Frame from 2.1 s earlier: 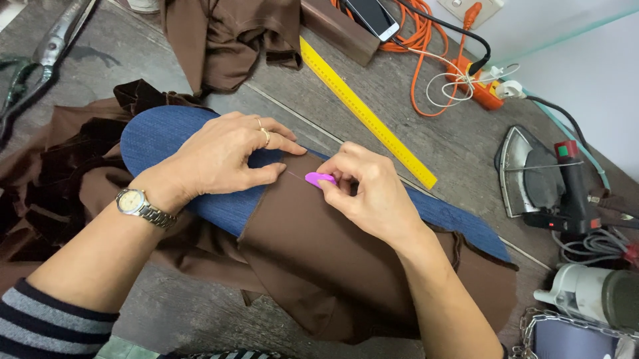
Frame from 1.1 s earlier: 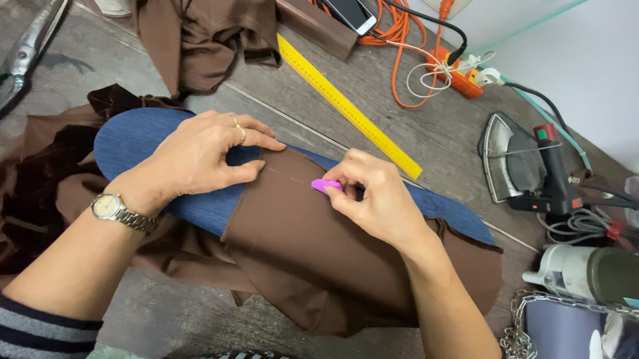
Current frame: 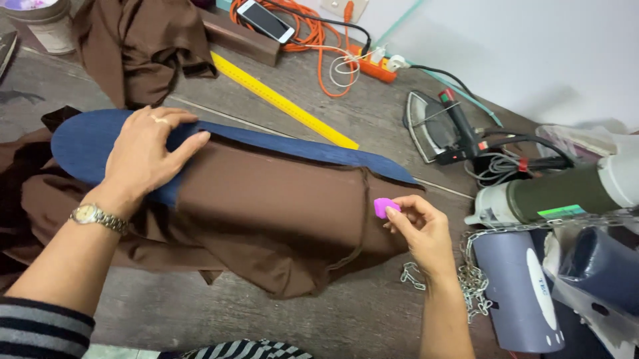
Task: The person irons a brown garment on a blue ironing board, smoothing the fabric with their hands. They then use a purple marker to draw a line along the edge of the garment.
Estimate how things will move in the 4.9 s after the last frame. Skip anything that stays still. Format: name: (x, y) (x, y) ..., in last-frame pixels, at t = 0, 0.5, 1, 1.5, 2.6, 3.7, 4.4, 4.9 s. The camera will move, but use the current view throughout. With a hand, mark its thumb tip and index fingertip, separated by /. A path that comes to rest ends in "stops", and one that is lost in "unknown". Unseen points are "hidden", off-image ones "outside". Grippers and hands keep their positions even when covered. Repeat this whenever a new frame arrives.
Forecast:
purple tailor's chalk: (385, 207) (389, 213) (374, 212) (348, 213) (222, 151) (174, 147) (286, 236) (249, 222)
brown velvet garment: (235, 219) (219, 220) (219, 220) (219, 220) (187, 218) (125, 216) (139, 223) (177, 224)
left hand: (208, 137)/(194, 119) (207, 177)/(180, 150) (232, 225)/(173, 206) (148, 252)/(148, 235) (126, 220)/(137, 214) outside (37, 210)/(47, 223) (219, 285)/(223, 286)
right hand: (388, 210)/(389, 207) (393, 217)/(391, 212) (378, 213)/(374, 211) (353, 215)/(349, 211) (227, 153)/(226, 148) (174, 145)/(178, 148) (282, 236)/(286, 241) (249, 215)/(251, 226)

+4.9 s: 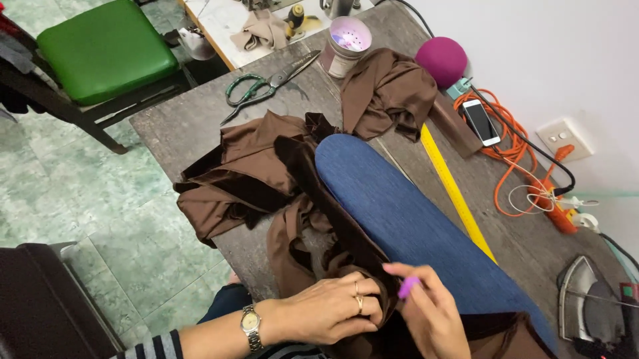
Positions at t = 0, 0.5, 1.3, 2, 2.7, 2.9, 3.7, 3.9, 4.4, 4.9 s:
purple tailor's chalk: (407, 288) (435, 259) (464, 77) (377, 143) (496, 314) (507, 337) outside outside outside outside
brown velvet garment: (319, 229) (325, 231) (285, 169) (286, 128) (418, 219) (447, 254) (379, 260) (373, 265) (414, 273) (432, 268)
left hand: (378, 328)/(372, 328) (308, 270)/(307, 271) (200, 101)/(206, 104) outside (579, 77)/(574, 88) outside (390, 281)/(380, 257) (367, 297)/(363, 280) outside/(494, 333) (408, 288)/(451, 290)
right hand: (412, 284)/(406, 293) (443, 258)/(434, 259) (473, 76)/(473, 75) (379, 144)/(376, 146) (502, 315)/(494, 316) (514, 340)/(509, 338) outside outside/(470, 353) outside outside

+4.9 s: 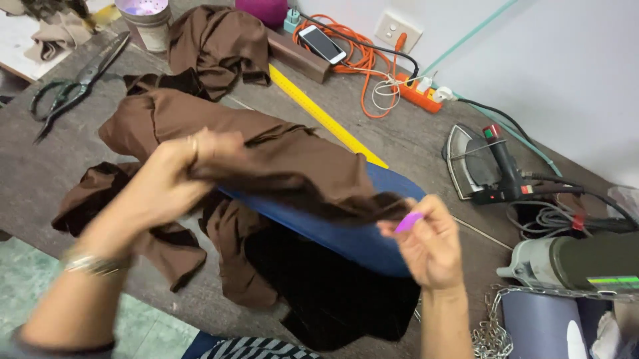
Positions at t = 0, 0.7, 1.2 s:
purple tailor's chalk: (408, 222) (446, 237) (406, 219)
brown velvet garment: (275, 165) (299, 193) (283, 199)
left hand: (212, 177)/(246, 157) (298, 151)/(294, 141) (291, 168)/(280, 175)
right hand: (416, 222)/(414, 223) (452, 238)/(451, 237) (413, 220)/(412, 221)

